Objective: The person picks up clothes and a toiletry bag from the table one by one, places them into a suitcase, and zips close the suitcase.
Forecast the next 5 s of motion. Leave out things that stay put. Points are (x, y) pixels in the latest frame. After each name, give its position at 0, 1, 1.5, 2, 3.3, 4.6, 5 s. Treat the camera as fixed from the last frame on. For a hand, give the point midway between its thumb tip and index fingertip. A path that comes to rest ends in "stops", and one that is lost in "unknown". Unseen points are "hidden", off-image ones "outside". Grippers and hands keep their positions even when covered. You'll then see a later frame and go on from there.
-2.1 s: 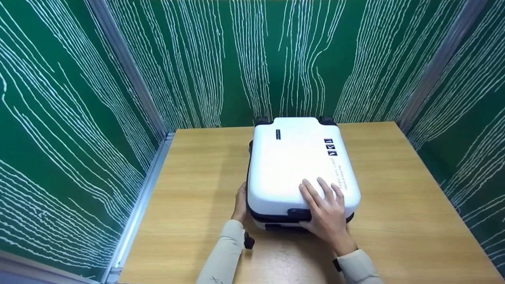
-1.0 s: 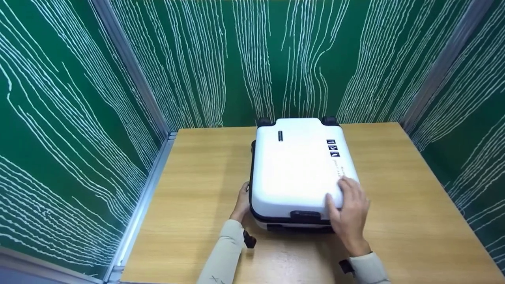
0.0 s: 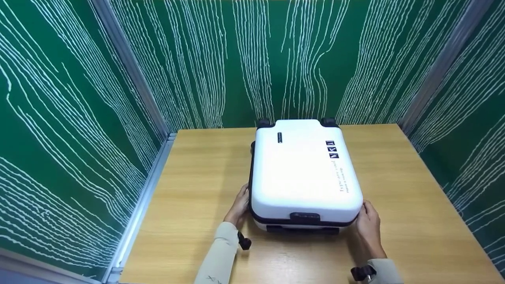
left hand: (264, 182) (263, 182) (264, 182) (262, 178) (315, 186) (311, 183) (310, 183)

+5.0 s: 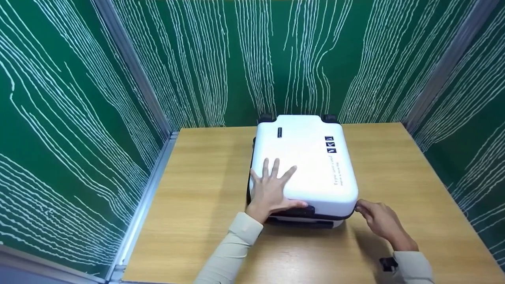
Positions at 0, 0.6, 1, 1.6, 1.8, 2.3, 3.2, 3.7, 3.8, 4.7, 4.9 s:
left hand: (311, 183) (293, 180) (272, 177) (269, 176) (269, 176) (272, 189) (294, 195) (295, 186) (295, 185) (291, 182) (291, 182)

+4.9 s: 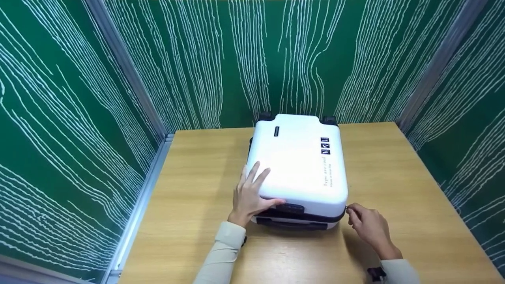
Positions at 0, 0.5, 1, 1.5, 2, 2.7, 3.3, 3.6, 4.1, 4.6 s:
left hand: (286, 182) (288, 179) (322, 185) (347, 190) unknown
right hand: (357, 209) (358, 210) (357, 209) (358, 209) (361, 212) (362, 214) (369, 203) (372, 192) (370, 177) (368, 177)

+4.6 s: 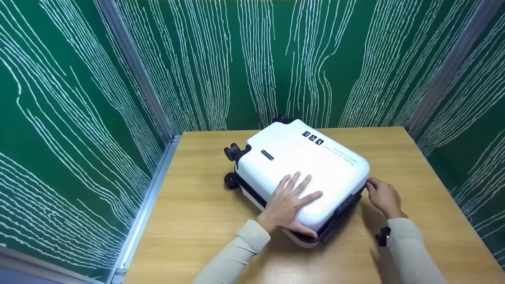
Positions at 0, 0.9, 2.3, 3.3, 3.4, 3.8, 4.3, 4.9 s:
left hand: (329, 211) (333, 202) (280, 151) (283, 176) stops
right hand: (376, 182) (369, 199) (364, 198) (368, 189) (367, 189) (368, 193) (369, 208) (367, 216)

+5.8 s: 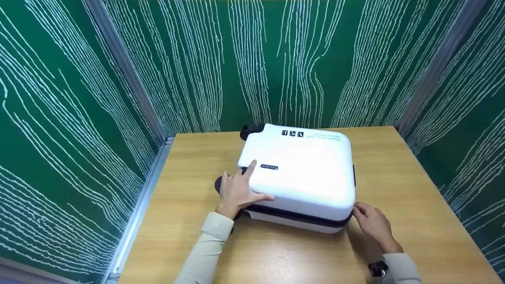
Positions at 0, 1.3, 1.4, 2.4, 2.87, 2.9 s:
right hand: (362, 208) (368, 213) (367, 215) (363, 224) stops

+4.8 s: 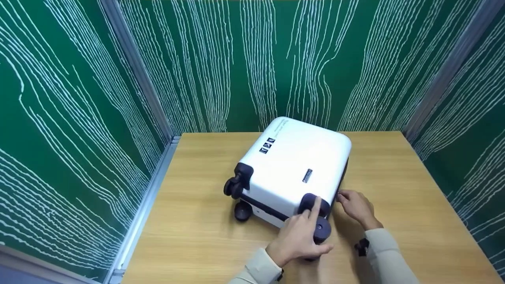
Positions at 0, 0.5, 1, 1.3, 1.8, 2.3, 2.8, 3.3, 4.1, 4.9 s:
left hand: (334, 218) (281, 185) (267, 184) (265, 185) (266, 186) (270, 191) stops
right hand: (347, 195) (346, 194) (347, 195) (346, 195) (347, 193) (348, 198) (352, 214) (352, 214) (350, 210) (349, 208)

